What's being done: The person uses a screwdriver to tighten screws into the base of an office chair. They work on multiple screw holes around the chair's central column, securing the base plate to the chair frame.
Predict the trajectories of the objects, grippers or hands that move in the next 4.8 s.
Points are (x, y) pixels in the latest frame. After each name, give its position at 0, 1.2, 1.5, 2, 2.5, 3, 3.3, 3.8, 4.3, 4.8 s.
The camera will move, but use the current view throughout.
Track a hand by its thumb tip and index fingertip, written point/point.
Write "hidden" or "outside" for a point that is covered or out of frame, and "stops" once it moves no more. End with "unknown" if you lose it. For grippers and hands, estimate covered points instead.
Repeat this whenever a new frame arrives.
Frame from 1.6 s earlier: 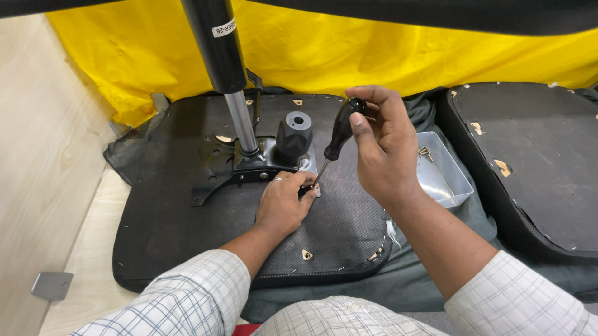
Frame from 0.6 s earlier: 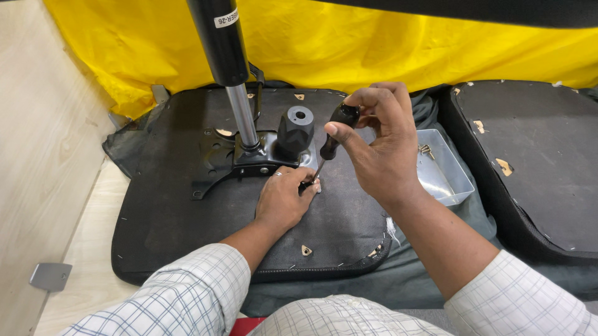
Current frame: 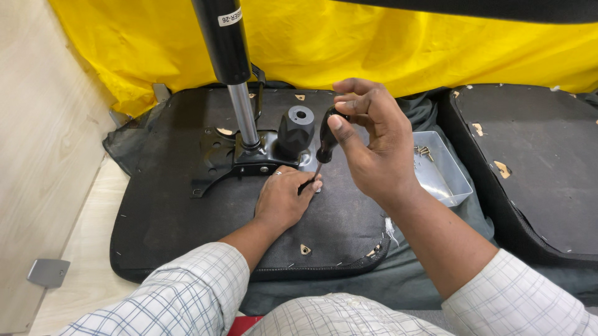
right hand: (329, 123)/(345, 113) (319, 117)/(356, 117) (308, 130)/(341, 118) (339, 124)/(320, 105) (330, 121)/(320, 107) (319, 128)/(311, 118) (319, 122)/(317, 111) (328, 126)/(324, 110) (312, 133)/(316, 121) (312, 130)/(333, 117)

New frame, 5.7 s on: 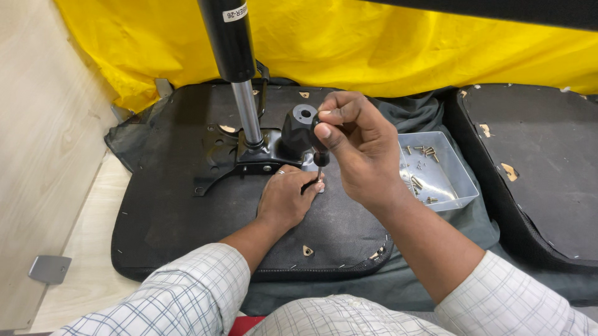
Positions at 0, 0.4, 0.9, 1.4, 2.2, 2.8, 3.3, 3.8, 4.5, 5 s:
black-handled screwdriver: (321, 157) (326, 149) (329, 151) (326, 148) (330, 145) (327, 149) (330, 146) (335, 147) (338, 150) (345, 158)
left hand: (323, 185)/(321, 179) (323, 185)/(321, 177) (323, 186)/(320, 180) (322, 186)/(320, 179) (323, 186)/(320, 176) (317, 190)/(315, 167) (317, 187)/(315, 171) (321, 191)/(319, 172) stops
right hand: (318, 131)/(326, 124) (325, 113)/(332, 104) (325, 125)/(339, 99) (321, 123)/(322, 98) (335, 116)/(334, 96) (338, 119)/(339, 104) (342, 112)/(341, 96) (354, 103)/(356, 86) (342, 123)/(359, 99) (361, 122)/(362, 108)

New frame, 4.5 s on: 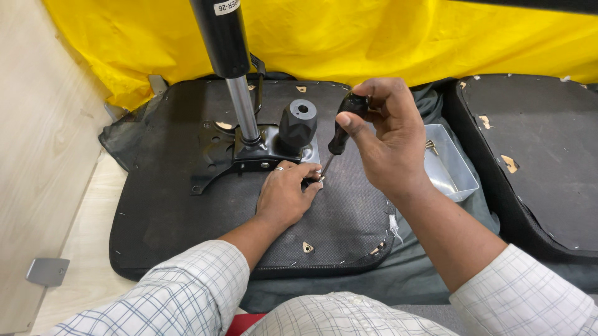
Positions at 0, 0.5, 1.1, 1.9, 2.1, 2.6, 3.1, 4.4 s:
black-handled screwdriver: (337, 145) (345, 153) (366, 221) (359, 231) (361, 231) (363, 234) (373, 236) (370, 214)
small metal screw: (320, 179) (324, 179) (320, 177) (314, 174) (316, 177) (320, 183) (341, 179) hidden
left hand: (320, 187)/(318, 168) (320, 184)/(320, 171) (317, 182)/(316, 167) (313, 189)/(311, 161) (307, 189)/(309, 162) (305, 188)/(309, 168) (315, 191)/(320, 178) (364, 223)/(363, 217)
right hand: (341, 116)/(357, 91) (359, 115)/(361, 100) (344, 174)/(349, 166) (320, 179)/(316, 171) (318, 181)/(317, 178) (323, 189)/(325, 185) (344, 181)/(343, 179) (396, 158)/(397, 164)

